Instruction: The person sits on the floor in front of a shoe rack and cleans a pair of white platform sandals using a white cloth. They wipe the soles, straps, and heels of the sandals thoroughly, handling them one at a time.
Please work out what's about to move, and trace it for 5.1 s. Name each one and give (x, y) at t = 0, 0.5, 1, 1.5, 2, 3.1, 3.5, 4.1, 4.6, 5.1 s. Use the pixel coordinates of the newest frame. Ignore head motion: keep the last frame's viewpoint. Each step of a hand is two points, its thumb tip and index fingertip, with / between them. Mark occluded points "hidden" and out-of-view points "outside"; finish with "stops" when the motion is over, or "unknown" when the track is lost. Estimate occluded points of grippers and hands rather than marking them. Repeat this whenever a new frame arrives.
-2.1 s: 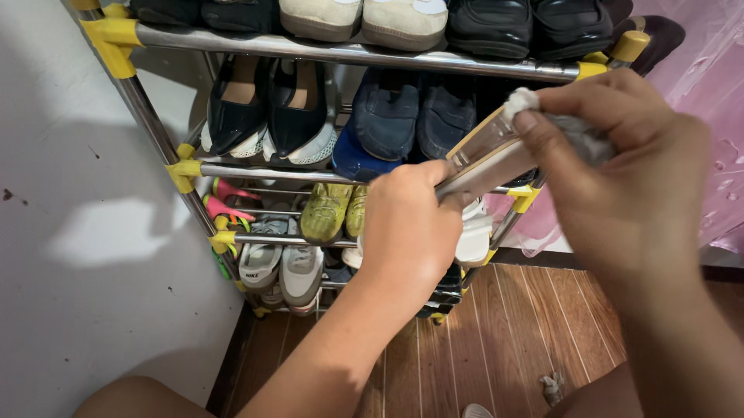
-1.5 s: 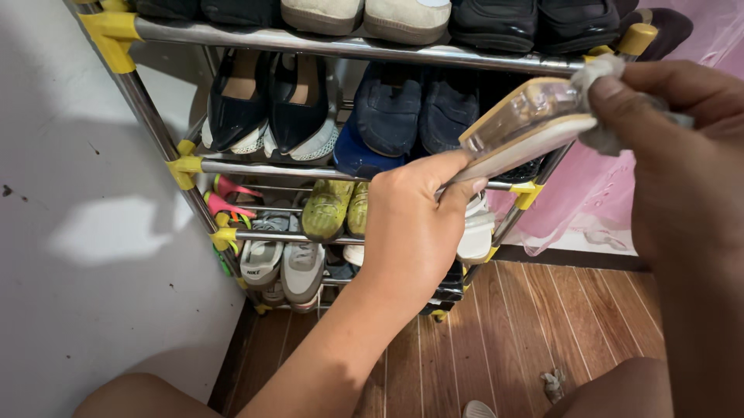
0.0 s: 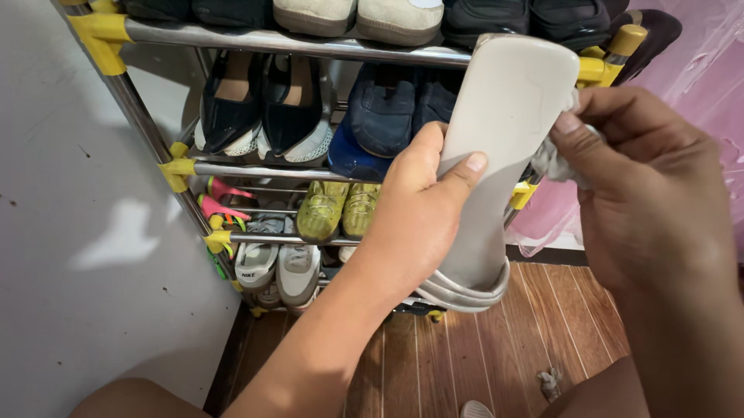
white strappy sandal with clear heel: (488, 180) (494, 179) (492, 182) (471, 189) (467, 181) (487, 183) (479, 176) (473, 171) (494, 181) (461, 160)
crumpled white cloth: (558, 151) (556, 160) (553, 159) (522, 205) (519, 184) (537, 169) (528, 172) (519, 172) (514, 174) (510, 175)
left hand: (484, 153)/(481, 156) (487, 154)/(489, 154) (482, 155)/(487, 153) (457, 153)/(466, 148) (489, 150)/(453, 146) (504, 182)/(486, 134) (490, 174)/(475, 127) (480, 164)/(464, 119) (510, 186)/(490, 122) (469, 154)/(449, 106)
right hand: (570, 123)/(572, 111) (559, 137)/(564, 121) (554, 130)/(554, 107) (509, 176)/(487, 174) (484, 191)/(481, 174) (502, 170)/(480, 156) (500, 177)/(489, 163) (500, 180)/(484, 155) (499, 161)/(486, 144) (498, 185)/(483, 161)

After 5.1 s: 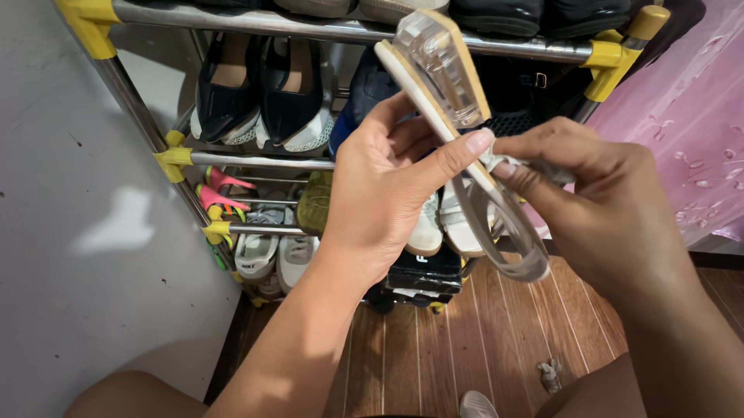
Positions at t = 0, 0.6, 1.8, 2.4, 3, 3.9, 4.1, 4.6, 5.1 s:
white strappy sandal with clear heel: (467, 149) (475, 148) (465, 152) (459, 151) (476, 192) (477, 203) (481, 200) (480, 192) (452, 233)
crumpled white cloth: (517, 165) (529, 163) (503, 156) (519, 172) (531, 179) (551, 76) (589, 64) (578, 131) (489, 193)
left hand: (478, 142)/(455, 90) (489, 144)/(458, 91) (461, 128)/(435, 92) (461, 106)/(428, 94) (460, 182)/(449, 160) (465, 198)/(476, 164) (469, 195)/(478, 161) (468, 178)/(477, 150) (454, 204)/(471, 181)
right hand: (504, 175)/(490, 150) (506, 170)/(492, 149) (500, 174)/(488, 153) (486, 181)/(486, 155) (506, 171)/(496, 167) (554, 101)/(548, 78) (582, 87)/(586, 64) (555, 151)/(566, 121) (488, 217)/(479, 182)

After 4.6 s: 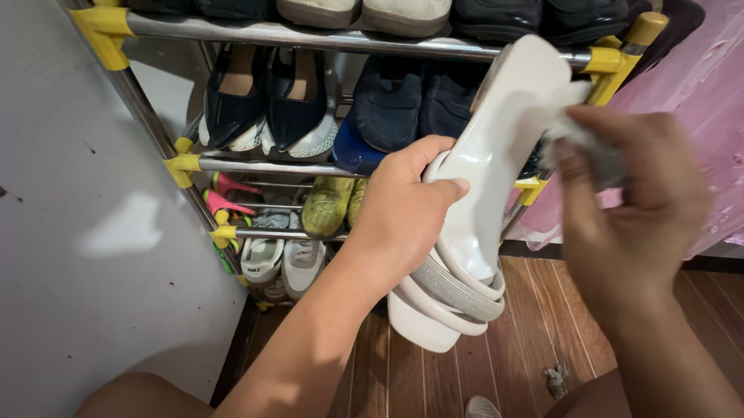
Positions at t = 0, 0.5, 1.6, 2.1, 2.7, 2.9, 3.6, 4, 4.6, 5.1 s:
white strappy sandal with clear heel: (480, 195) (454, 236) (535, 122) (503, 128) (550, 150) (537, 149) (525, 163) (538, 170) (537, 178) (532, 168)
crumpled white cloth: (575, 134) (490, 195) (578, 163) (532, 154) (577, 72) (540, 94) (534, 145) (564, 119) (560, 130) (560, 159)
left hand: (468, 181)/(476, 154) (454, 207)/(472, 183) (530, 164)/(511, 131) (489, 144)/(485, 130) (541, 182)/(525, 178) (528, 180)/(510, 175) (518, 185)/(501, 183) (530, 191)/(512, 199) (534, 199)/(514, 205) (524, 189)/(507, 192)
right hand: (554, 153)/(564, 123) (489, 220)/(479, 185) (574, 136)/(572, 132) (539, 180)/(529, 129) (595, 122)/(573, 70) (579, 144)/(536, 105) (543, 165)/(529, 116) (591, 159)/(569, 112) (570, 160)/(564, 94) (558, 220)/(552, 173)

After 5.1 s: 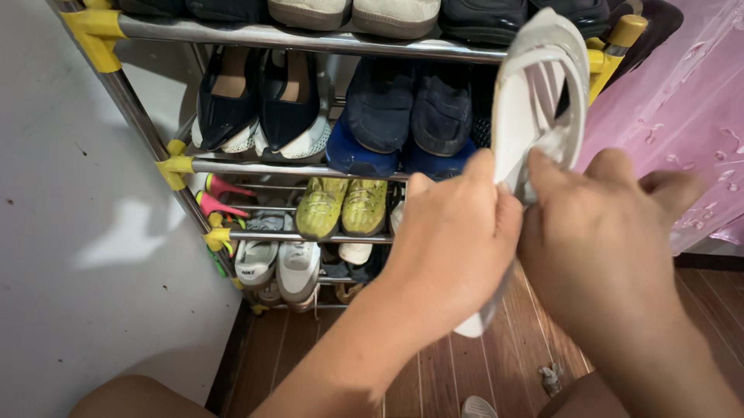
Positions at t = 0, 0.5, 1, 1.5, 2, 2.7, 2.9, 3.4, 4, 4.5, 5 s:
white strappy sandal with clear heel: (518, 168) (499, 156) (507, 159) (502, 186) (463, 180) (426, 182) (417, 193) (430, 201) (423, 179) (421, 187) (406, 189)
crumpled white cloth: (546, 160) (525, 183) (673, 97) (653, 117) (590, 182) (539, 217) (532, 221) (559, 200) (548, 155) (560, 137) (545, 151)
left hand: (511, 189)/(496, 193) (478, 171)/(473, 163) (471, 182)/(472, 152) (458, 182)/(482, 171) (568, 274)/(531, 232) (510, 241)/(470, 200) (499, 245)/(462, 191) (445, 258)/(481, 194) (441, 236)/(464, 181) (444, 244)/(463, 198) (431, 246)/(459, 194)
right hand: (546, 219)/(539, 173) (545, 221)/(541, 171) (700, 109)/(708, 79) (643, 130)/(669, 85) (583, 175)/(606, 163) (536, 207)/(549, 203) (529, 212)/(543, 208) (555, 196)/(568, 186) (537, 190)/(535, 166) (559, 157)/(547, 121) (534, 180)/(525, 152)

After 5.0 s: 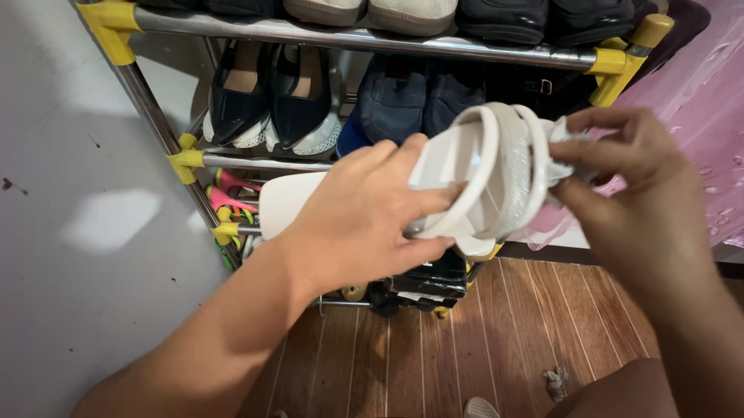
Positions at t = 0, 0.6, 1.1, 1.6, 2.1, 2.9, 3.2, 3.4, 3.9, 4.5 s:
white strappy sandal with clear heel: (421, 186) (409, 179) (395, 184) (394, 176) (396, 170) (410, 162) (422, 172) (427, 175) (439, 181) (419, 169)
crumpled white cloth: (564, 151) (550, 132) (541, 132) (557, 115) (575, 101) (602, 123) (614, 54) (602, 54) (600, 77) (612, 72)
left hand: (445, 244)/(475, 192) (434, 243)/(457, 185) (428, 249)/(446, 190) (427, 240)/(444, 178) (435, 238)/(449, 176) (444, 233)/(450, 167) (458, 245)/(479, 179) (453, 244)/(482, 182) (469, 250)/(491, 187) (456, 234)/(472, 168)
right hand: (551, 180)/(542, 151) (537, 183)/(527, 152) (536, 172)/(523, 145) (557, 130)/(552, 93) (565, 131)/(561, 97) (588, 140)/(587, 108) (601, 89)/(596, 57) (593, 90)/(588, 52) (536, 98)/(574, 74) (572, 86)/(579, 59)

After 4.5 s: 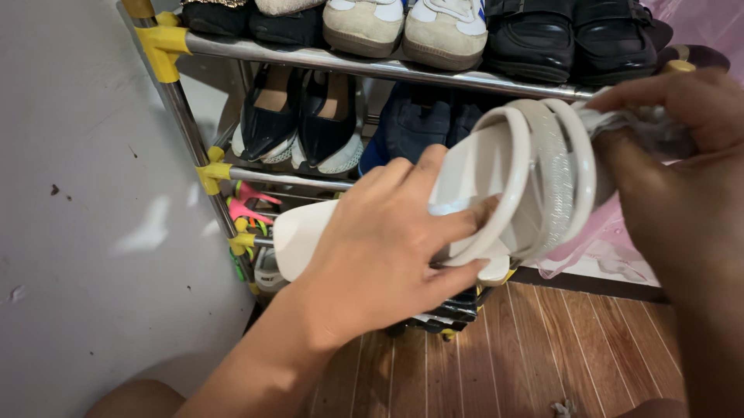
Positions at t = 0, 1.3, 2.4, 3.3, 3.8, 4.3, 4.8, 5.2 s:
white strappy sandal with clear heel: (448, 203) (443, 175) (447, 170) (462, 160) (473, 171) (475, 190) (478, 177) (490, 169)
crumpled white cloth: (634, 125) (612, 156) (621, 96) (640, 129) (652, 99) (663, 75) (665, 107) (673, 80)
left hand: (480, 268)/(500, 207) (474, 236)/(487, 168) (475, 239)/(488, 180) (494, 233)/(491, 165) (500, 247)/(495, 182) (497, 264)/(503, 205) (492, 250)/(500, 175) (511, 244)/(509, 172)
right hand: (595, 135)/(602, 112) (606, 168)/(608, 149) (574, 173)/(562, 149) (610, 152)/(633, 126) (654, 110)/(637, 108) (647, 100)/(631, 105) (615, 135)/(613, 121) (620, 122)/(620, 89)

